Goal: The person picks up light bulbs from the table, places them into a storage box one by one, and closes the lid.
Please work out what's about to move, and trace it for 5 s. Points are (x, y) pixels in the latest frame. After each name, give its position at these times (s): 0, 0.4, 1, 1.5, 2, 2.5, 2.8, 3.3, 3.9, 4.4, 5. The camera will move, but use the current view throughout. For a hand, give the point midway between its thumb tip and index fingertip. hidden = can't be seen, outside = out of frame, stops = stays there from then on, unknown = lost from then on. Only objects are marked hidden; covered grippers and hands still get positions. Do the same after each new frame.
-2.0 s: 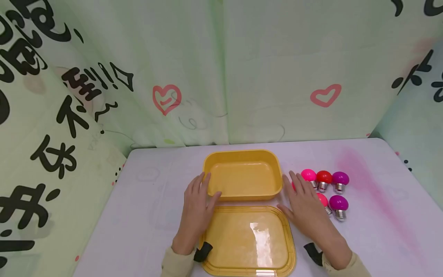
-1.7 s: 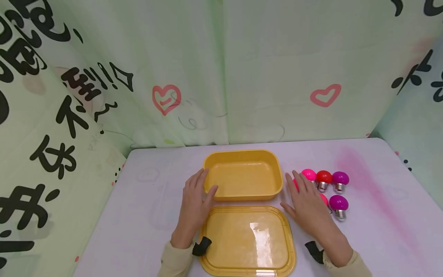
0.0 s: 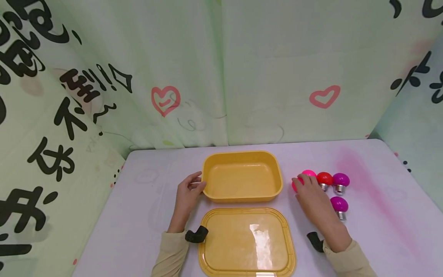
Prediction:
pink light bulb: (296, 185) (295, 186) (295, 186) (291, 178) (282, 172) (264, 167) (253, 167) (239, 172) (229, 178) (222, 181) (219, 181)
right hand: (298, 190) (298, 187) (297, 187) (293, 180) (284, 174) (268, 169) (257, 168) (243, 173) (233, 178) (228, 179) (225, 179)

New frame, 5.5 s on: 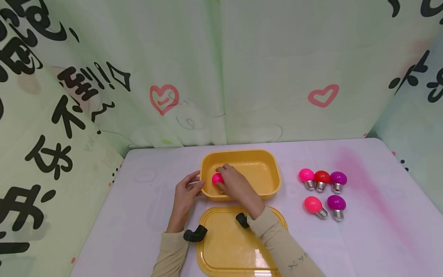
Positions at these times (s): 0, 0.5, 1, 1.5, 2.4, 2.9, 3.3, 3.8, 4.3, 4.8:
right hand: (223, 176) (227, 176) (239, 176) (252, 177) (274, 181) (287, 186) (296, 192) (302, 200) (307, 207) (305, 205)

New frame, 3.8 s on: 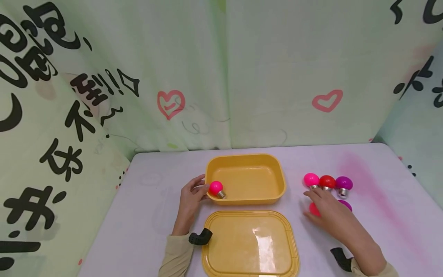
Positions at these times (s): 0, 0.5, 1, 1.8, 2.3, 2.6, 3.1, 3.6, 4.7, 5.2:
coral pink light bulb: (315, 209) (315, 210) (312, 207) (298, 196) (287, 189) (280, 187) (269, 185) (256, 181) (237, 181) (232, 184)
right hand: (307, 204) (312, 212) (310, 209) (296, 197) (286, 191) (280, 189) (271, 186) (257, 182) (239, 179) (233, 181)

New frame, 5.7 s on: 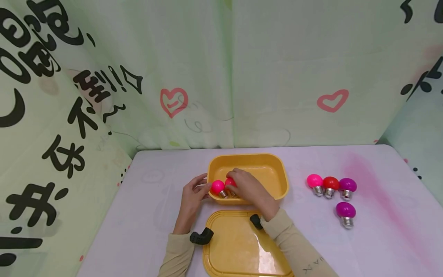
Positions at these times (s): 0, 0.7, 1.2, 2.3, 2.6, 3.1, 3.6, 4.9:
right hand: (233, 182) (234, 181) (241, 180) (270, 180) (279, 178) (292, 177) (305, 177) (310, 178)

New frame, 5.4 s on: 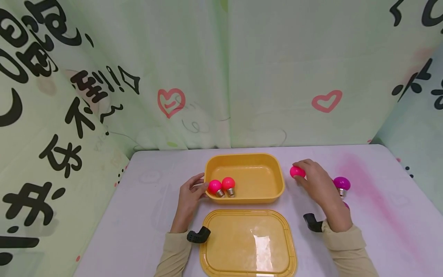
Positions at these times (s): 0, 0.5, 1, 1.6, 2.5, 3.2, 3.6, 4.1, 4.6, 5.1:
pink light bulb: (297, 172) (286, 171) (275, 171) (261, 176) (247, 183) (243, 184) (243, 184) (250, 185) stops
right hand: (298, 172) (286, 170) (276, 170) (263, 175) (249, 180) (245, 180) (251, 178) (267, 175) (287, 173) (303, 174)

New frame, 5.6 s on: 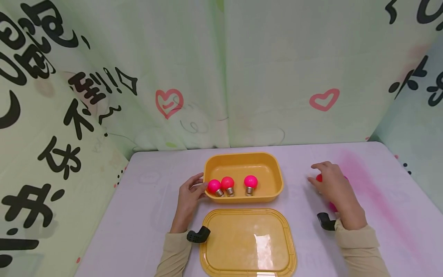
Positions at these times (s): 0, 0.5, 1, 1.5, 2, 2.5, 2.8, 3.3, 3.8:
red light bulb: (319, 178) (320, 180) (318, 183) (310, 179) (296, 173) (281, 170) (272, 172) (263, 178) (258, 181)
right hand: (313, 174) (316, 176) (317, 180) (308, 176) (296, 170) (281, 168) (274, 169) (264, 174) (260, 178)

